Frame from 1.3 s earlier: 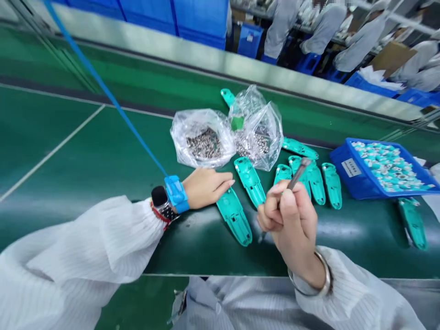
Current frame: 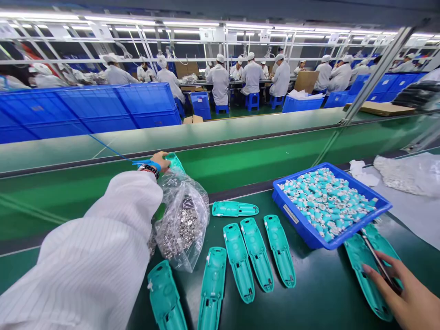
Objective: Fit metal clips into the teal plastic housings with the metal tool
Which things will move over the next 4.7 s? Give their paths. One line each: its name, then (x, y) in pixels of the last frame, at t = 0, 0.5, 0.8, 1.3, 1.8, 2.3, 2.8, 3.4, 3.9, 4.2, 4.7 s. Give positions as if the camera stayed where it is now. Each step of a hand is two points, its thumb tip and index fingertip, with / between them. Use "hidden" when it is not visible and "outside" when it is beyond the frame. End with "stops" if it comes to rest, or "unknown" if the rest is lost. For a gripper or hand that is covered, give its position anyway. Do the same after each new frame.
long metal tool: (380, 263) (350, 261) (240, 274) outside outside outside outside outside outside outside (191, 300)
teal plastic housing: (175, 165) (144, 173) (153, 247) outside outside (165, 324) (162, 325) (160, 325) (158, 324) (159, 325) outside
left hand: (174, 162)/(171, 159) (130, 167)/(132, 152) (139, 232)/(150, 206) outside/(161, 290) (179, 283)/(174, 281) (183, 273)/(171, 277) (182, 274)/(171, 278) (180, 272)/(171, 274) (180, 272)/(171, 275) (181, 270)/(169, 279) (172, 276)/(162, 263)
right hand: (363, 265)/(370, 258) (334, 273)/(337, 252) (230, 289)/(232, 276) outside outside outside outside outside outside outside (186, 293)/(196, 297)

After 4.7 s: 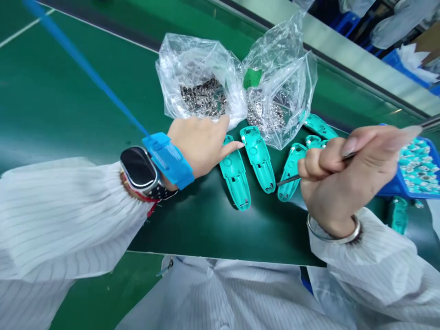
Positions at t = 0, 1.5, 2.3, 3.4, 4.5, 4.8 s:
long metal tool: (354, 154) (396, 179) outside (429, 183) (439, 181) (413, 201)
left hand: (245, 144)/(219, 131) (271, 161)/(253, 140) (321, 170)/(309, 153) (313, 169)/(293, 158) (308, 164)/(285, 154) (308, 158)/(286, 151)
right hand: (403, 133)/(353, 156) (394, 179)/(327, 193) outside/(396, 204) (414, 184)/(361, 196) outside/(384, 191) (398, 201)/(347, 204)

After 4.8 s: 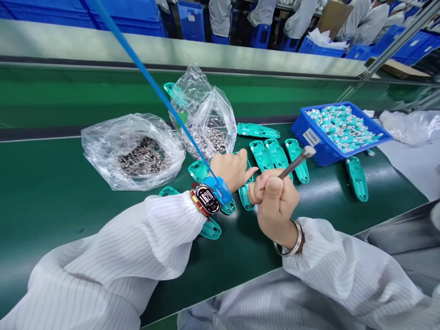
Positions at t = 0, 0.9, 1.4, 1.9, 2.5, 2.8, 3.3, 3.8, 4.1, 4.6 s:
long metal tool: (283, 174) (354, 159) (342, 162) (353, 159) (400, 180) (425, 227) (408, 240) (408, 248) (398, 242) (394, 236)
teal plastic housing: (177, 94) (193, 84) (206, 81) (232, 124) (288, 215) (288, 215) (287, 213) stops
left hand: (251, 161)/(238, 160) (191, 82)/(172, 81) (203, 83)/(199, 76) unknown
right hand: (272, 179)/(260, 189) (351, 153)/(331, 176) (338, 163)/(327, 174) (364, 148)/(343, 157) (402, 178)/(390, 175) outside/(407, 247) outside/(390, 258) outside/(388, 260) outside/(379, 258) outside/(380, 251)

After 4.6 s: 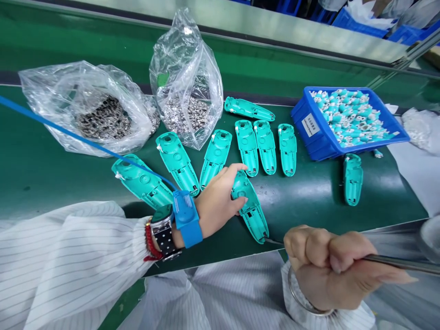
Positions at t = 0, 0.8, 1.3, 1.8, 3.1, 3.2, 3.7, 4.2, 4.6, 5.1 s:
long metal tool: (361, 257) (344, 243) (346, 136) (324, 121) (350, 118) (351, 116) (351, 114) (339, 117) (349, 117) (343, 110)
teal plastic housing: (250, 207) (250, 209) (241, 196) stops
left hand: (244, 199)/(248, 170) (244, 199)/(247, 168) (250, 156)/(260, 145) (250, 161)/(257, 152) (260, 156)/(269, 146) (262, 158)/(271, 152) (263, 162)/(272, 155) (268, 160)/(276, 155) stops
right hand: (431, 277)/(340, 270) (357, 252)/(307, 261) (370, 127)/(315, 158) (333, 117)/(295, 147) (356, 114)/(319, 145) (353, 112)/(316, 146) (355, 110)/(315, 147) (331, 116)/(300, 149) (355, 111)/(319, 146) (332, 110)/(300, 146)

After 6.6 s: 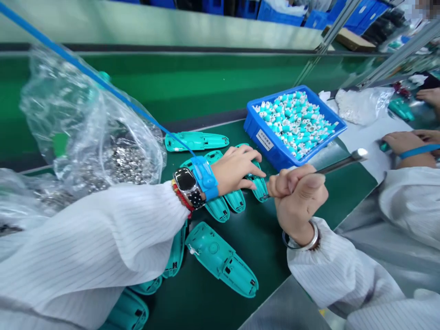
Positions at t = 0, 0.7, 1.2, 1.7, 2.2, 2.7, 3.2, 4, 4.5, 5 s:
long metal tool: (320, 171) (338, 154) (347, 155) (425, 164) (439, 214) (428, 239) (425, 255) (414, 257) (408, 229) (415, 154)
teal plastic housing: (98, 85) (157, 81) (172, 79) (302, 141) (335, 181) (319, 205) (305, 214) (300, 214) (296, 218) (287, 222)
teal plastic housing: (257, 182) (257, 182) (257, 182) (257, 182) (257, 182) (257, 182) (257, 182) (257, 182) (263, 164) (262, 174)
right hand: (315, 175)/(290, 191) (339, 156)/(313, 173) (354, 155)/(321, 171) outside/(378, 178) outside/(417, 220) outside/(405, 248) outside/(392, 261) outside/(383, 264) (416, 234)/(372, 242) (416, 159)/(353, 177)

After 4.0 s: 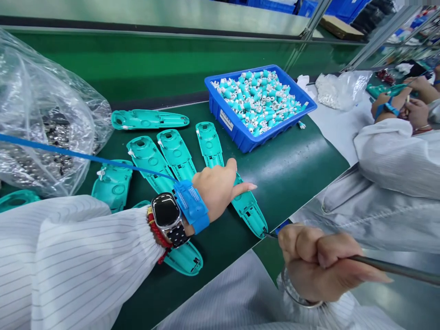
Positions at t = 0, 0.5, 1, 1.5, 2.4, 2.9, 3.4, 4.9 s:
long metal tool: (357, 258) (350, 220) (336, 101) (164, 30) (161, 40) (154, 43) hidden (163, 67)
teal plastic housing: (247, 206) (242, 211) (234, 217) stops
teal plastic housing: (210, 148) (215, 152) (209, 161) stops
left hand: (256, 186)/(230, 173) (244, 188)/(223, 173) (186, 132)/(182, 121) (168, 133)/(174, 123) (169, 130)/(176, 124) (170, 130)/(178, 121) (171, 130)/(177, 122) (172, 134)/(178, 125)
right hand: (387, 274)/(326, 268) (356, 225)/(313, 238) (329, 102)/(278, 150) outside/(182, 70) outside/(177, 68) (125, 21)/(170, 77) unknown

